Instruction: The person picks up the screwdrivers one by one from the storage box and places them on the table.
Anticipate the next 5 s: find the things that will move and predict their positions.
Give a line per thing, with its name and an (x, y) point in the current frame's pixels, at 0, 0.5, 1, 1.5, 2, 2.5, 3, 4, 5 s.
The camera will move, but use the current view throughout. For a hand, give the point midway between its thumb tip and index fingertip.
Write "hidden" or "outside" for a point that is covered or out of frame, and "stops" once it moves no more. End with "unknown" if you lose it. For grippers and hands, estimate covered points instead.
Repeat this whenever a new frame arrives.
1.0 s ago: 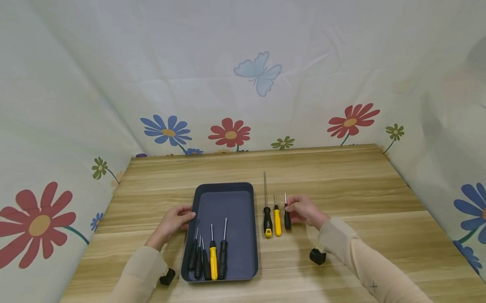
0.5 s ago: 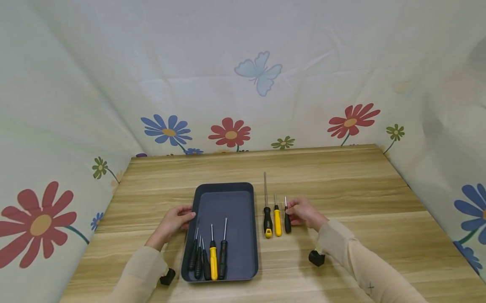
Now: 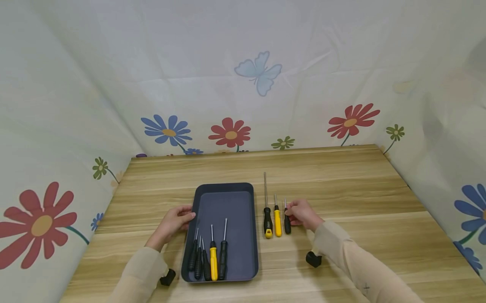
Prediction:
right hand: (280, 210) (278, 211) (278, 210) (280, 210) (283, 208) (267, 214) (249, 224) (223, 239) (219, 245)

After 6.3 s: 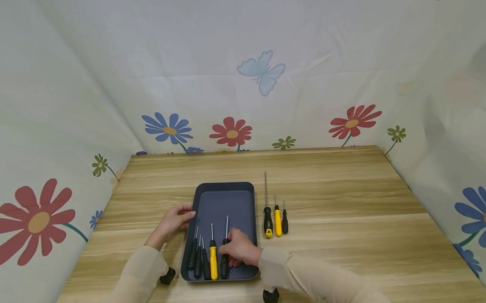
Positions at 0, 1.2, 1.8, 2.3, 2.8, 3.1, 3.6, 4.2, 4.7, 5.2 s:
large black screwdriver: (226, 247) (241, 223) (258, 208) (271, 203) (284, 200) (290, 201) (294, 207) (295, 212) stops
right hand: (219, 244) (236, 219) (252, 206) (265, 200) (278, 197) (283, 199) (287, 205) (287, 209) stops

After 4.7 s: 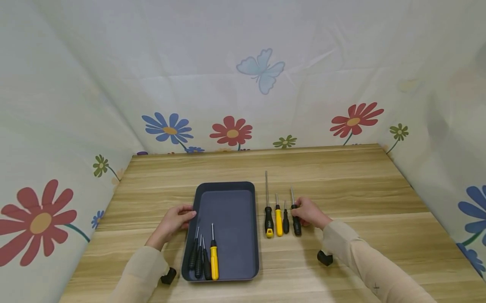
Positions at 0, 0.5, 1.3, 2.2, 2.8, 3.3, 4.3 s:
right hand: (287, 209) (287, 210) (287, 210) (286, 210) (289, 206) (283, 196) (239, 220)

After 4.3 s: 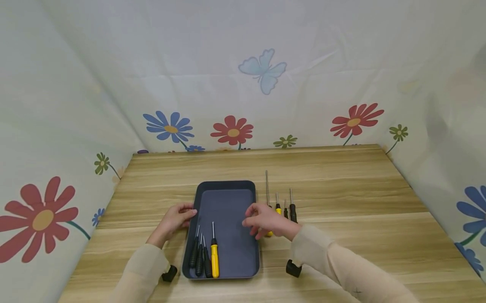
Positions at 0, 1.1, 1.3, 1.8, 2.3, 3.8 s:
yellow screwdriver with black collar: (215, 251) (215, 251) (215, 252) (214, 251) (214, 252) (224, 238)
right hand: (240, 218) (212, 241) (210, 243) (210, 247) (209, 250) (219, 233)

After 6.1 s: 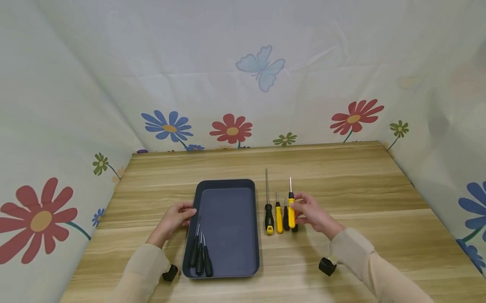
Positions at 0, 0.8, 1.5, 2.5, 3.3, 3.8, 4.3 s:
yellow screwdriver with black collar: (292, 204) (302, 208) (301, 211) stops
right hand: (285, 201) (295, 204) (295, 207) (293, 207) (293, 208) (293, 208) (297, 204)

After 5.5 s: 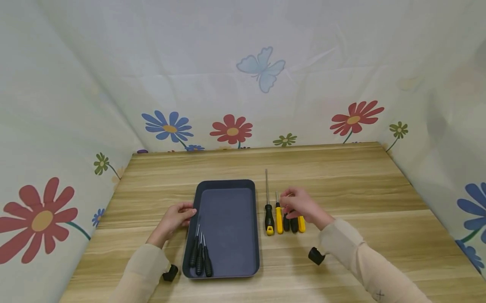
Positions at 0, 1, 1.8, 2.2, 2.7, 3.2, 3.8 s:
right hand: (274, 198) (248, 211) (226, 228) (218, 236) (207, 245) (203, 249) (202, 250)

